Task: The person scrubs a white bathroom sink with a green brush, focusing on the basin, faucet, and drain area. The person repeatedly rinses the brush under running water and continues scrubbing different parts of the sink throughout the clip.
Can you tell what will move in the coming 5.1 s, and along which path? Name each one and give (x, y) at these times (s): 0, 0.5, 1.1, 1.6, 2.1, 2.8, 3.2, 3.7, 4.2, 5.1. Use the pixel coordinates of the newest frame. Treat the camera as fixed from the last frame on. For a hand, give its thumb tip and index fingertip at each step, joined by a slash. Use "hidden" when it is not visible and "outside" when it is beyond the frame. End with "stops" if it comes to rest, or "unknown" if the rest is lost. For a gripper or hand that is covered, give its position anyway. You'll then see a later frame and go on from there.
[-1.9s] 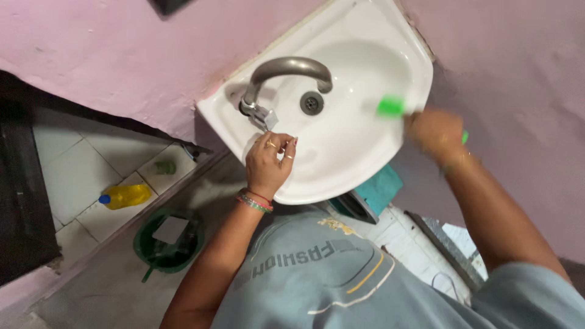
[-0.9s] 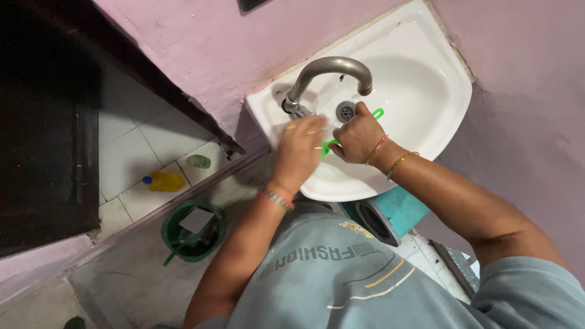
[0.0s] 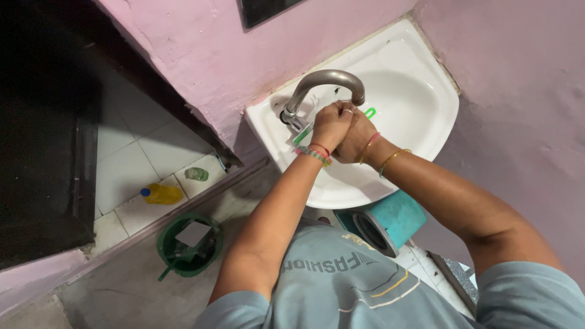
green scrub brush: (346, 135) (343, 139) (342, 145) (344, 143) (349, 144) (362, 135) (381, 114) (403, 118) (438, 117) (382, 181)
chrome faucet handle: (301, 133) (301, 133) (301, 133) (301, 133) (297, 114) (289, 120) (298, 126) stops
left hand: (350, 106)/(352, 104) (345, 103)/(353, 104) (350, 104)/(351, 106) (290, 140)/(282, 132) (291, 118)/(297, 115) (300, 117)/(300, 111) (316, 161)/(316, 151) (309, 161)/(307, 158) stops
right hand: (334, 146)/(335, 134) (332, 150)/(332, 131) (333, 154)/(336, 135) (344, 147)/(361, 145) (349, 146)/(367, 147) (364, 138)/(377, 137) (387, 122)/(385, 121) (404, 128)/(396, 124) (423, 127)/(425, 123) (392, 180)/(391, 175)

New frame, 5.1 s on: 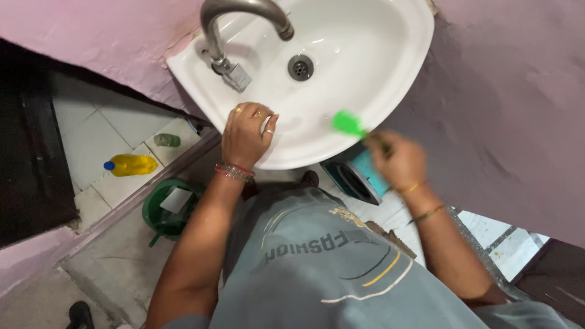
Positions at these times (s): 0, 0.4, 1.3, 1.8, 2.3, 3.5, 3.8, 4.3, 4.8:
green scrub brush: (364, 134) (311, 162) (292, 108) (278, 43) (291, 102) (279, 66) (281, 63) (323, 84) (318, 85)
chrome faucet handle: (237, 77) (237, 77) (237, 77) (237, 77) (237, 77) (237, 77) (237, 77) (238, 88) (252, 84)
left hand: (275, 118)/(271, 116) (270, 112)/(269, 106) (241, 112)/(246, 105) (248, 118)/(248, 110) (245, 121)/(244, 112) (241, 120)/(239, 111) (236, 121)/(234, 113) (289, 85)/(285, 70) (294, 73)/(293, 64)
right hand: (375, 131)/(374, 126) (321, 158)/(320, 149) (296, 117)/(295, 105) (280, 75)/(276, 68) (289, 121)/(303, 90) (281, 84)/(289, 64) (283, 80)/(292, 59) (327, 94)/(327, 86) (319, 100)/(318, 86)

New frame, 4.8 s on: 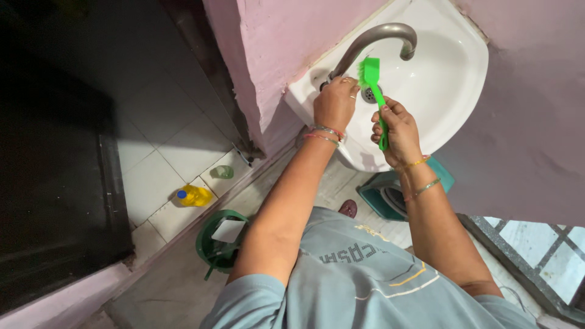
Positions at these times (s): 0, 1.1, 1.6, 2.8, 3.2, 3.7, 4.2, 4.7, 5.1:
green scrub brush: (379, 98) (366, 96) (352, 87) (338, 101) (344, 100) (350, 117) (371, 90) (349, 91) (341, 95)
left hand: (359, 89)/(357, 83) (336, 132)/(335, 120) (335, 134)/(333, 126) (335, 133)/(333, 126) (337, 133)/(333, 124) (339, 95)/(326, 86) (322, 94)/(323, 85) (321, 120)/(318, 107) (333, 137)/(327, 124)
right hand: (382, 108)/(378, 99) (367, 99)/(362, 94) (355, 96)/(351, 97) (341, 112)/(346, 114) (348, 104)/(348, 110) (355, 133)/(353, 144) (373, 113)/(370, 121) (356, 106)/(364, 111) (356, 103)/(359, 110)

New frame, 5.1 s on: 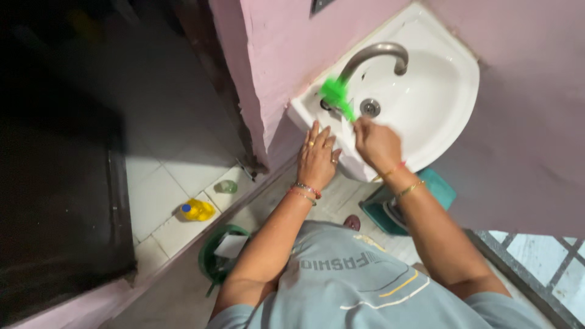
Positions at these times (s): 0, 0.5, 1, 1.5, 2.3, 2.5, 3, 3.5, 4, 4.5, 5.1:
green scrub brush: (347, 111) (364, 95) (328, 111) (328, 121) (404, 182) (384, 187) (426, 165) (444, 149) (431, 135) (458, 113) (381, 60)
left hand: (340, 151)/(334, 139) (340, 152)/(334, 138) (333, 148)/(334, 139) (306, 143)/(308, 133) (328, 145)/(338, 128) (330, 146)/(341, 131) (330, 143)/(339, 132) (375, 151)/(380, 139) (371, 147)/(370, 140) (364, 143)/(359, 138) (359, 140)/(353, 142)
right hand: (362, 119)/(365, 125) (384, 104)/(376, 120) (340, 120)/(340, 135) (339, 130)/(345, 145) (405, 192)/(408, 209) (408, 190)/(408, 205) (422, 177)/(420, 191) (443, 159)/(442, 173) (447, 133)/(448, 146) (462, 118)/(461, 131) (401, 60)/(398, 67)

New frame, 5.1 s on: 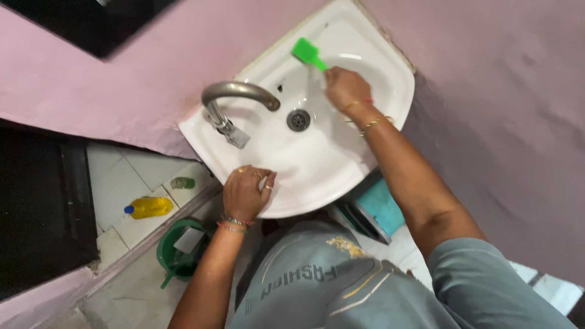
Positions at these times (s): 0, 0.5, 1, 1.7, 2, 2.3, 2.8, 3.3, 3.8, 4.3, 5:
green scrub brush: (321, 66) (316, 59) (362, 47) (377, 116) (351, 145) (300, 169) (301, 160) (299, 128) (288, 104) (306, 83) (283, 100)
right hand: (342, 66)/(343, 71) (327, 71)/(328, 77) (354, 60)/(359, 69) (370, 133)/(374, 143) (361, 162)/(364, 158) (323, 172)/(329, 168) (318, 158)/(327, 160) (310, 126)/(318, 130) (304, 92)/(310, 96) (310, 86)/(324, 91) (302, 94)/(310, 101)

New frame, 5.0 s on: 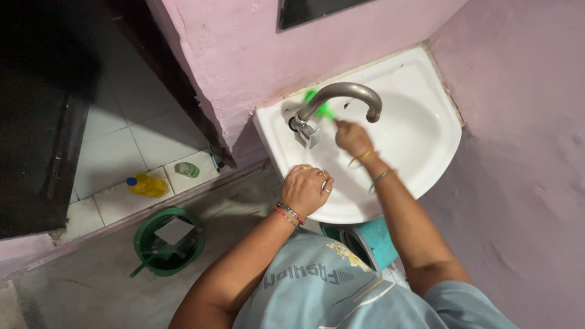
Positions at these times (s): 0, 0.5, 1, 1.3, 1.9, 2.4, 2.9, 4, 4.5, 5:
green scrub brush: (329, 115) (330, 120) (343, 119) (394, 95) (403, 104) (427, 94) (377, 91) (401, 104) (384, 102) (362, 107)
right hand: (350, 115)/(351, 124) (356, 116)/(357, 126) (370, 116)/(372, 125) (394, 104)/(394, 114) (410, 112)/(409, 124) (413, 92)/(413, 104) (366, 106)/(370, 121) (394, 109)/(395, 112) (379, 108)/(387, 110) (371, 113)/(375, 118)

